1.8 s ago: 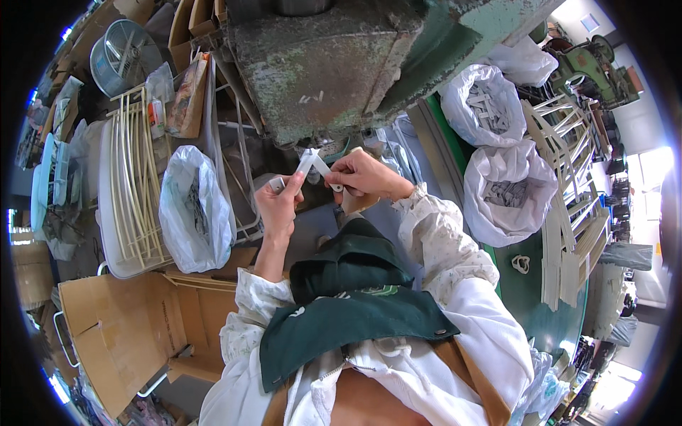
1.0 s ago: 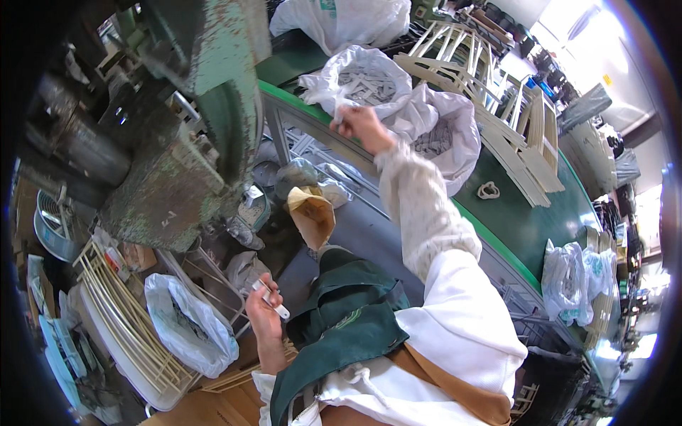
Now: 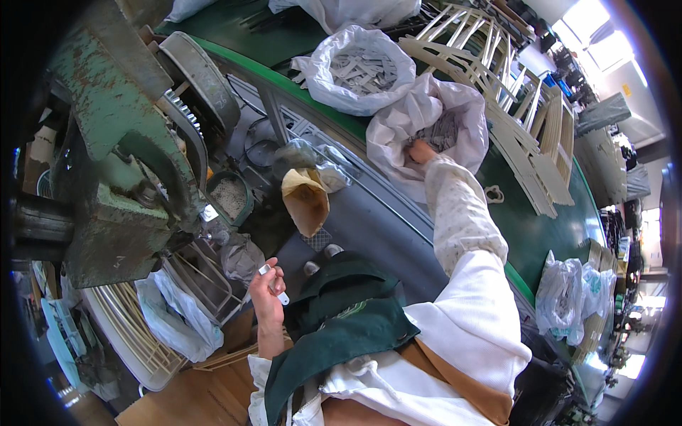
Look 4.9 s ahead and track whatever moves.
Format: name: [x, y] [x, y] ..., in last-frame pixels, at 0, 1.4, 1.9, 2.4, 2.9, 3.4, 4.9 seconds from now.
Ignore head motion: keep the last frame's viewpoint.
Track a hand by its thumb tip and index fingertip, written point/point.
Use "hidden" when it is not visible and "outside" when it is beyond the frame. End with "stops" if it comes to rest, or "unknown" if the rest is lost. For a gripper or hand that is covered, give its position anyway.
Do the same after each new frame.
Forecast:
white square-ended metal strip: [274, 284] [225, 278] [258, 299] [236, 293] [204, 289] [206, 260] hidden
left hand: [271, 272]/[274, 261] [213, 261]/[222, 261] [245, 298]/[246, 282] [231, 290]/[233, 276] [205, 289]/[214, 283] [208, 265]/[221, 265] [209, 257]/[219, 254]
right hand: [403, 154]/[408, 151] [231, 208]/[232, 201] [227, 212]/[223, 204] [226, 209]/[221, 199] [207, 242]/[214, 239] [220, 253]/[229, 256] [215, 255]/[219, 253]

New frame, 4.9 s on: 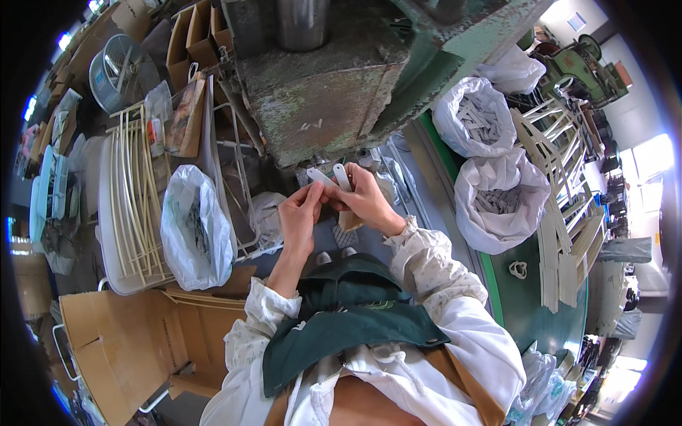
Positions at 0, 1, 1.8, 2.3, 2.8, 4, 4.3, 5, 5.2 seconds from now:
white round-ended metal strip: [323, 180] [299, 190] [299, 190] [299, 190] [299, 190] [299, 190] [299, 190] [321, 191] [321, 190]
white round-ended metal strip: [342, 179] hidden hidden hidden hidden [342, 226] [338, 217] [339, 187] [343, 190]
white square-ended metal strip: hidden hidden hidden hidden hidden [311, 236] [295, 214] [302, 183] [299, 185]
white square-ended metal strip: hidden hidden hidden hidden hidden hidden [277, 240] [275, 191] [267, 197]
white square-ended metal strip: hidden hidden hidden hidden hidden [283, 222] [270, 230] [272, 183] [264, 189]
left hand: [318, 184]/[326, 188] [212, 226]/[208, 225] [210, 229]/[207, 225] [202, 236]/[195, 236] [221, 222]/[228, 226] [300, 223]/[310, 231] [300, 222]/[304, 222] [297, 189]/[298, 192] [294, 191]/[294, 196]
right hand: [329, 185]/[331, 186] [341, 156]/[338, 151] [343, 161]/[339, 156] [341, 162]/[337, 157] [337, 157]/[333, 151] [344, 220]/[325, 212] [313, 228]/[311, 227] [323, 192]/[326, 203] [326, 195]/[330, 206]

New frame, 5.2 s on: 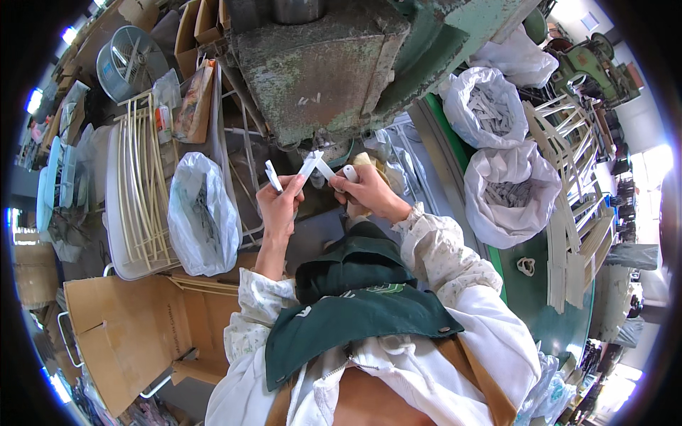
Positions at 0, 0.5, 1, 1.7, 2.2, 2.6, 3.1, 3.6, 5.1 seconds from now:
white round-ended metal strip: [351, 175] [364, 167] [351, 167] [332, 169] [332, 169] [332, 169] [332, 169] [330, 173] hidden
white square-ended metal strip: [274, 180] [272, 177] [288, 194] [290, 182] [303, 180] [290, 176] [306, 166] [309, 169] hidden
white square-ended metal strip: [271, 171] [269, 163] [282, 184] [264, 184] [277, 183] [263, 184] [280, 168] [287, 176] [301, 204]
left hand: [301, 175]/[302, 179] [300, 172]/[302, 174] [289, 190]/[298, 184] [282, 188]/[284, 184] [299, 185]/[307, 182] [288, 180]/[294, 179] [304, 169]/[308, 168] [304, 177]/[309, 182] [301, 205]/[313, 216]
right hand: [333, 179]/[337, 191] [345, 172]/[347, 181] [396, 143]/[393, 139] [336, 153]/[332, 155] [328, 143]/[330, 135] [327, 148]/[325, 143] [327, 161]/[334, 161] [334, 180]/[338, 190] [474, 197]/[483, 185]

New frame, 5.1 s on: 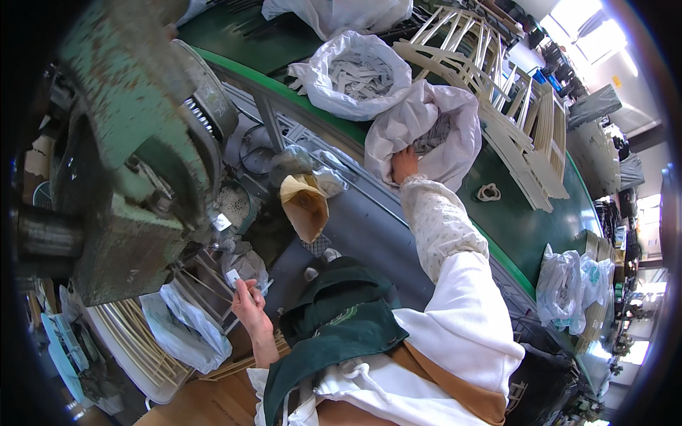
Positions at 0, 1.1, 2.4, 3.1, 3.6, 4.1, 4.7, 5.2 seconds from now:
white square-ended metal strip: [237, 282] [254, 265] [222, 273] [216, 255] [217, 259] hidden hidden hidden
white round-ended metal strip: hidden [267, 240] [237, 253] [239, 249] [238, 247] hidden hidden hidden
white round-ended metal strip: hidden hidden hidden [239, 240] [244, 239] [240, 241] [234, 244] [231, 257]
left hand: [237, 283]/[253, 285] [263, 255]/[268, 258] [220, 276]/[227, 272] [215, 256]/[228, 259] [217, 265]/[229, 269] [204, 284]/[220, 269] [230, 249]/[238, 242] [226, 250]/[231, 254]
right hand: [397, 163]/[400, 146] [275, 239]/[273, 233] [245, 202]/[232, 199] [235, 254]/[243, 254] [241, 254]/[247, 257] [261, 207]/[266, 215] [228, 240]/[238, 241] [247, 216]/[247, 221]

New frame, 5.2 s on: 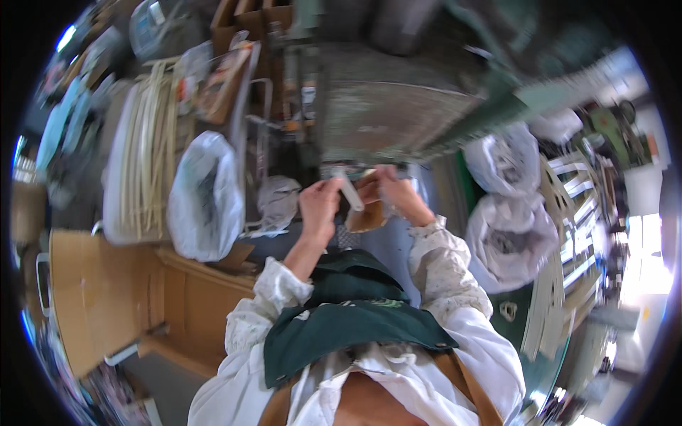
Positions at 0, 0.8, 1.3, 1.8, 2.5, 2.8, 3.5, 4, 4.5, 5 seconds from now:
white round-ended metal strip: hidden hidden hidden hidden hidden [374, 190] [380, 163] [363, 229] [377, 233] [359, 238]
white square-ended metal strip: hidden hidden hidden hidden hidden hidden hidden [336, 246] [342, 228] [339, 224]
bunch of white metal strips: hidden hidden [199, 197] [205, 195] [175, 190] [294, 249] [320, 268] [314, 251] [301, 234] [306, 237]
left hand: [339, 179]/[339, 186] [220, 210]/[217, 204] [202, 194]/[200, 198] [184, 182]/[186, 183] [157, 185]/[165, 181] [290, 220]/[297, 216] [323, 255]/[337, 256] [326, 227]/[343, 239] [319, 224]/[318, 227] [325, 226]/[327, 227]
right hand: [374, 172]/[367, 175] [365, 152]/[365, 145] [370, 158]/[371, 149] [369, 163]/[369, 152] [370, 164]/[369, 154] [362, 179]/[347, 170] [358, 176]/[360, 168] [360, 235]/[356, 228] [353, 232]/[351, 231] [335, 238]/[340, 246]

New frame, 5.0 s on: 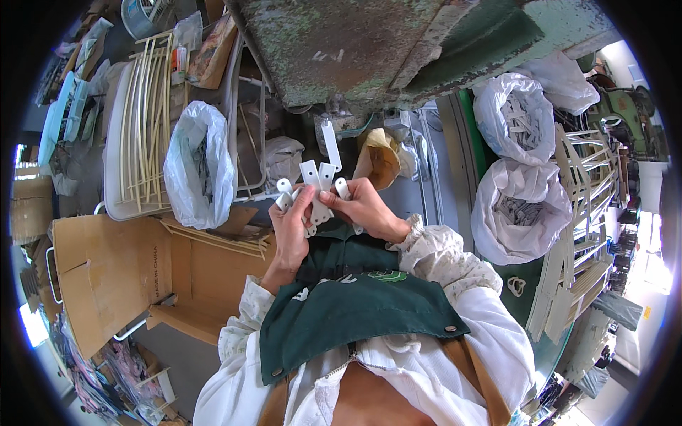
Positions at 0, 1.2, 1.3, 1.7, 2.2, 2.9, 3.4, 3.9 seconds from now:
white round-ended metal strip: [331, 145] [336, 143] [336, 141] [339, 145] [346, 139] hidden hidden hidden
white round-ended metal strip: [347, 200] [356, 150] [358, 150] [365, 162] [374, 160] [346, 139] [340, 136] [339, 139]
white square-ended metal strip: [325, 185] [322, 129] [325, 131] [317, 136] [314, 135] hidden hidden hidden
white square-ended metal strip: [312, 183] [316, 125] [313, 128] [299, 137] [297, 129] [290, 152] [306, 141] [305, 138]
bunch of white metal strips: [290, 201] [295, 129] [291, 132] [281, 164] [275, 160] [274, 175] [292, 168] [296, 164]
left hand: [309, 189]/[313, 189] [319, 128]/[314, 133] [319, 135]/[315, 138] [303, 144]/[301, 147] [295, 143]/[295, 145] [290, 154]/[293, 155] [306, 148]/[309, 148] [311, 143]/[308, 143]
right hand: [320, 201]/[328, 209] [337, 152]/[341, 164] [336, 152]/[340, 164] [341, 155]/[343, 168] [348, 151]/[348, 161] [339, 133]/[339, 146] [328, 126]/[325, 138] [337, 128]/[339, 140]

